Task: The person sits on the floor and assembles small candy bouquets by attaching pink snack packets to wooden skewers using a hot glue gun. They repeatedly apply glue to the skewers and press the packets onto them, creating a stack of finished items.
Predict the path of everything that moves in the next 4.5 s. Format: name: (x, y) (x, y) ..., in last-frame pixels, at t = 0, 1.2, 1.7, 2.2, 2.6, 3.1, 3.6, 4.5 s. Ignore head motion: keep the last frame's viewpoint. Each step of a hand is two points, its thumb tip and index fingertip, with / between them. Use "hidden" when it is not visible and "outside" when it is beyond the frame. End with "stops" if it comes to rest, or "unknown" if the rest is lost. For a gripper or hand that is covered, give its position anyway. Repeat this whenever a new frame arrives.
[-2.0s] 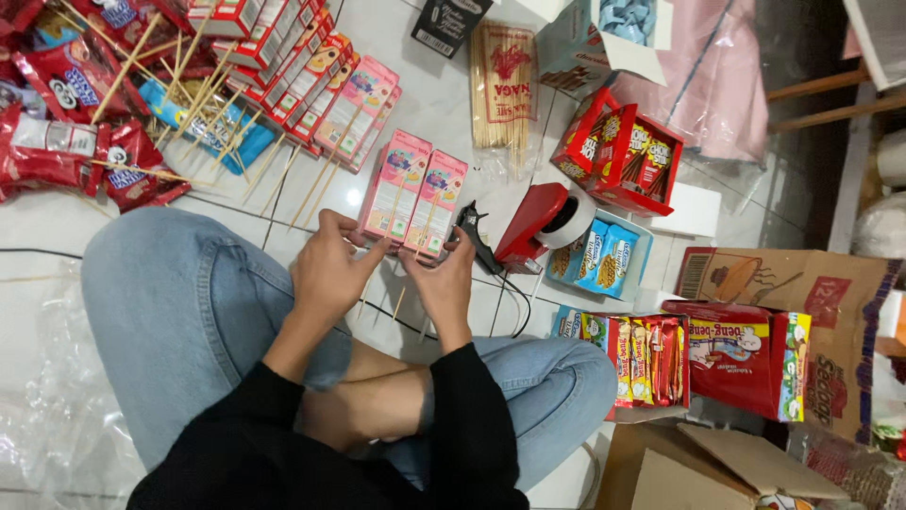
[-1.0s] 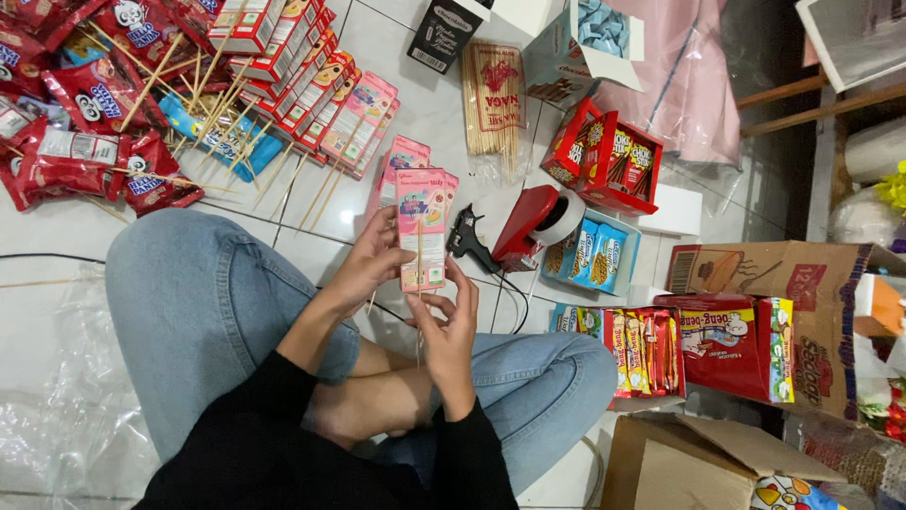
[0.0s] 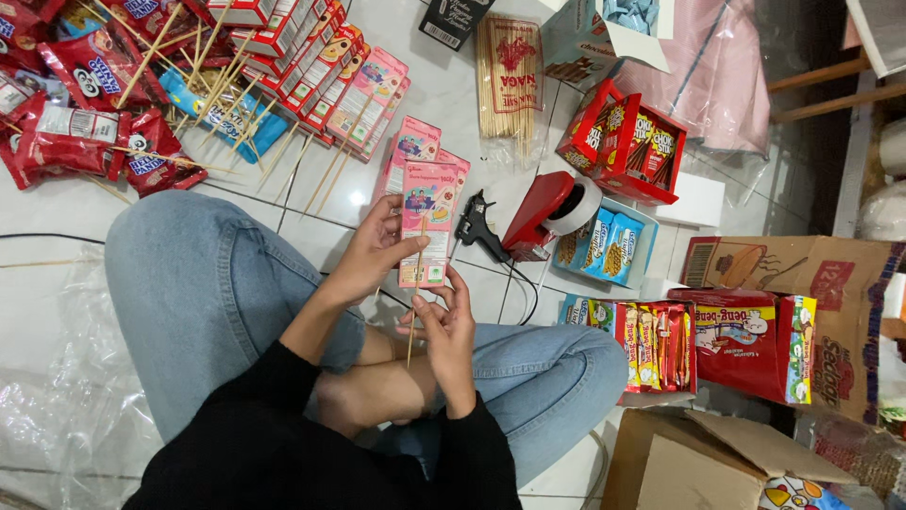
pink snack box with skewer: (426, 225) (444, 222) (443, 222) (453, 252) (456, 259) (457, 258) (461, 238) (459, 224)
left hand: (431, 243)/(420, 198) (432, 222)/(440, 201) (430, 221)/(439, 201) (438, 243)/(452, 228) (443, 257)/(459, 234) (451, 277)/(462, 230) (458, 255)/(468, 218) (451, 238)/(449, 203)
right hand: (417, 298)/(446, 266) (541, 263)/(535, 268) (512, 275)/(508, 278) (478, 258)/(465, 250) (459, 260)/(447, 251) (454, 259)/(450, 242) (454, 258)/(496, 190) (465, 239)/(496, 211)

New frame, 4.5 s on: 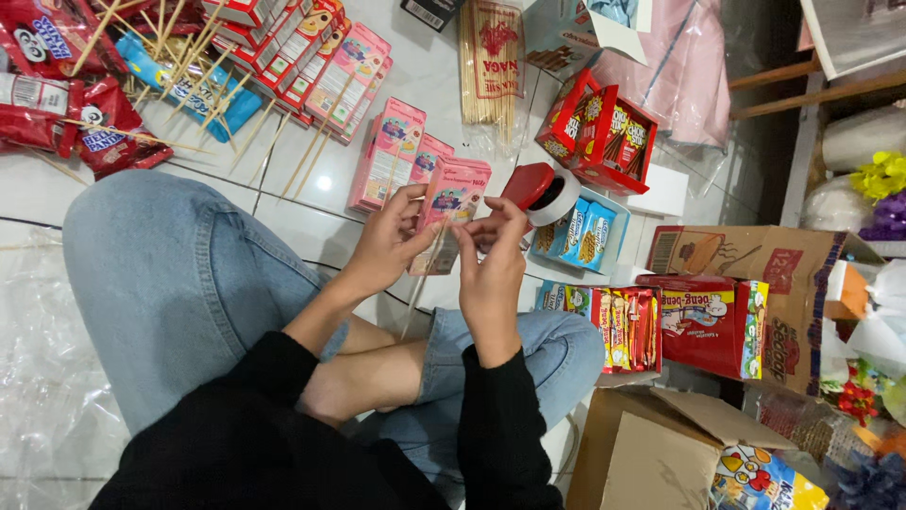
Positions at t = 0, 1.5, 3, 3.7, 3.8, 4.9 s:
left hand: (439, 227)/(437, 191) (439, 234)/(433, 190) (421, 229)/(418, 178) (423, 245)/(430, 195) (427, 248)/(437, 197) (434, 280)/(448, 192)
right hand: (454, 228)/(487, 201) (455, 227)/(481, 214) (520, 256)/(510, 255) (495, 259)/(484, 246) (482, 277)/(477, 248) (449, 276)/(457, 244)

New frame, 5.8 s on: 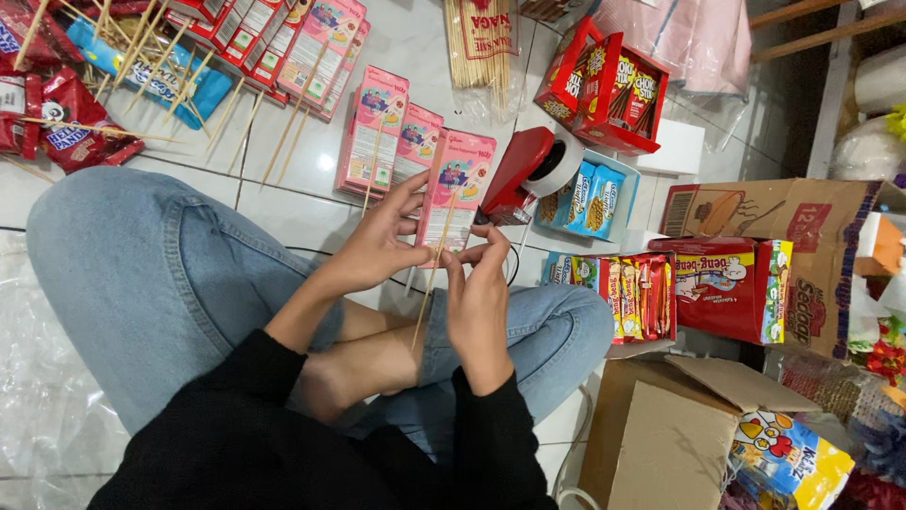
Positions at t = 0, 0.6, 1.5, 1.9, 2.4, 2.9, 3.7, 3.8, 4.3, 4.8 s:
pink snack box with skewer: (454, 195) (460, 196) (322, 27) stops
pink snack box with skewer: (377, 129) (377, 129) (377, 129) (372, 122) (387, 138) (409, 177) (395, 170) (395, 170) (420, 199) (440, 221)
left hand: (431, 257)/(435, 169) (436, 259)/(434, 173) (209, 125)/(134, 92) (237, 126)/(180, 99) (376, 166)/(346, 123) (395, 201)/(424, 158) (390, 188)/(414, 150) (390, 187)/(414, 150) (418, 217)/(429, 168) (435, 252)/(438, 190)
right hand: (447, 256)/(476, 231) (460, 251)/(481, 228) (311, 70)/(333, 62) (350, 123)/(372, 87) (360, 191)/(434, 147) (534, 194)/(532, 210) (505, 224)/(497, 228) (499, 224)/(492, 229) (487, 228)/(477, 220) (451, 227)/(446, 215)

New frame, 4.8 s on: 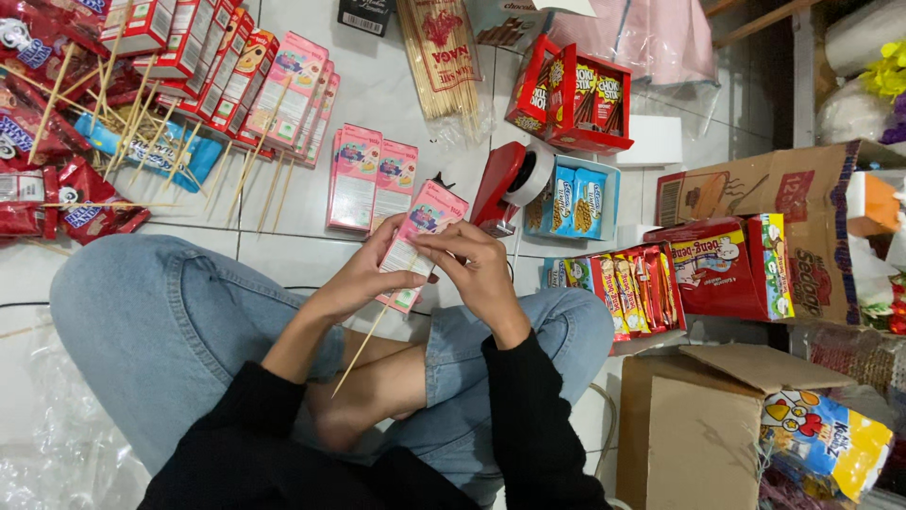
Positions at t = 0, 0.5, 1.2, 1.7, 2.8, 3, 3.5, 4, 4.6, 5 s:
pink snack box with skewer: (420, 245) (417, 244) (409, 225) (407, 228) (413, 235) (412, 233) (399, 224) (398, 227) (399, 222) (413, 234)
left hand: (416, 274)/(412, 216) (410, 243)/(415, 218) (399, 242)/(390, 222) (399, 239)/(391, 221) (402, 248)/(397, 231) (394, 236)/(400, 223) (383, 219)/(391, 202) (382, 223)/(391, 200) (383, 229)/(384, 200) (395, 261)/(402, 210)
right hand: (420, 248)/(412, 237) (416, 249)/(412, 216) (420, 244)/(437, 201) (414, 246)/(449, 211) (423, 244)/(426, 231) (431, 234)/(417, 227) (537, 218)/(536, 223) (513, 219)/(505, 226) (498, 240)/(491, 246) (434, 270)/(426, 267)

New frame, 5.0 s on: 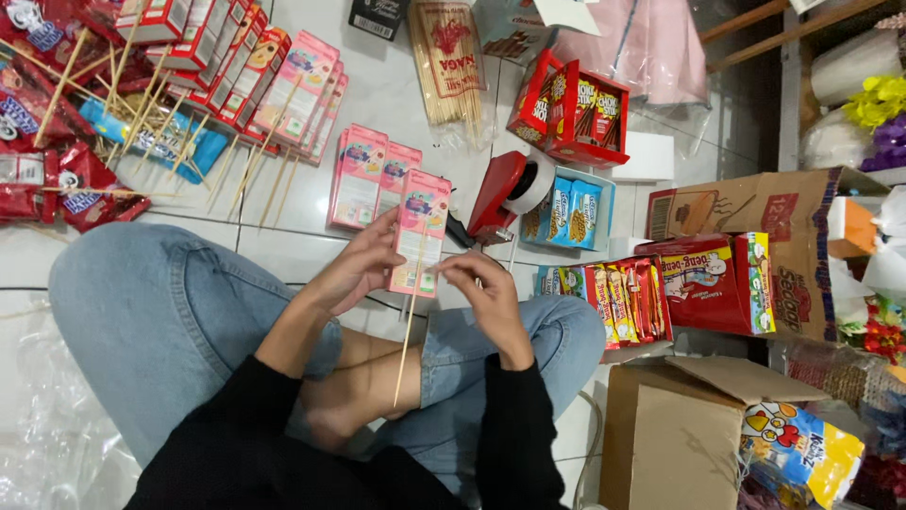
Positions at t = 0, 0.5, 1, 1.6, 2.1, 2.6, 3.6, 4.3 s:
pink snack box with skewer: (419, 234) (417, 231) (416, 228) (426, 218) (430, 212) (432, 213) (398, 190) (296, 76)
left hand: (402, 259)/(410, 210) (402, 265)/(411, 213) (413, 302)/(406, 199) (414, 289)/(412, 192) (415, 280)/(406, 194) (420, 279)/(406, 197) (389, 255)/(369, 183) (198, 174)/(160, 146)
right hand: (441, 269)/(434, 266) (417, 282)/(411, 274) (414, 286)/(411, 252) (421, 281)/(475, 207) (427, 280)/(480, 235) (435, 277)/(464, 252) (413, 243)/(432, 212) (307, 120)/(332, 98)

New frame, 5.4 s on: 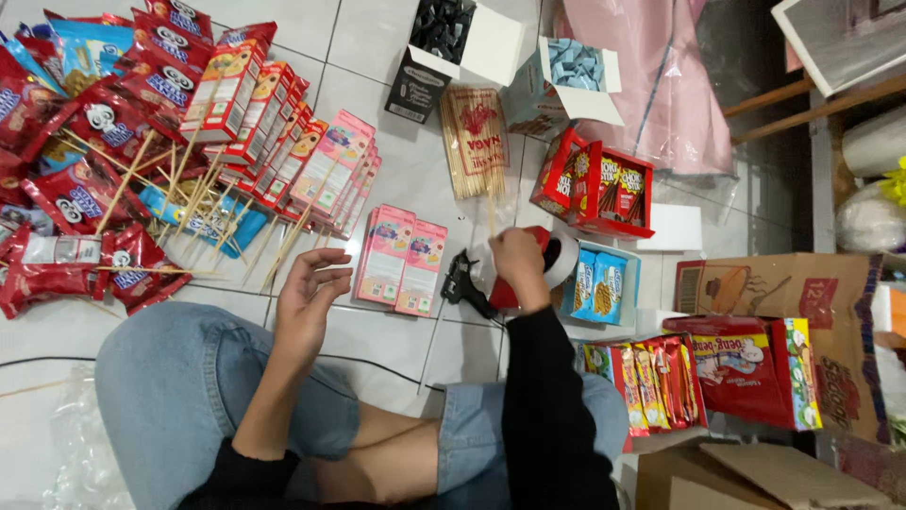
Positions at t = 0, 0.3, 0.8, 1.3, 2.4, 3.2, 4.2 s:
black hot glue gun: (463, 283) (463, 283) (463, 283) (462, 282) (506, 273) (506, 281) (493, 304)
pair of wooden skewers: (491, 220) (496, 323) (423, 330) (414, 312) (416, 316) (421, 312) (424, 311)
left hand: (345, 279)/(337, 252) (415, 325)/(416, 289) (432, 332)/(432, 306) (422, 327)/(421, 309) stops
right hand: (491, 243)/(498, 251) (500, 339)/(501, 342) (429, 360)/(429, 363) (469, 323)/(477, 293) (491, 301)/(483, 296) (487, 304)/(488, 324) (474, 329)/(477, 350)

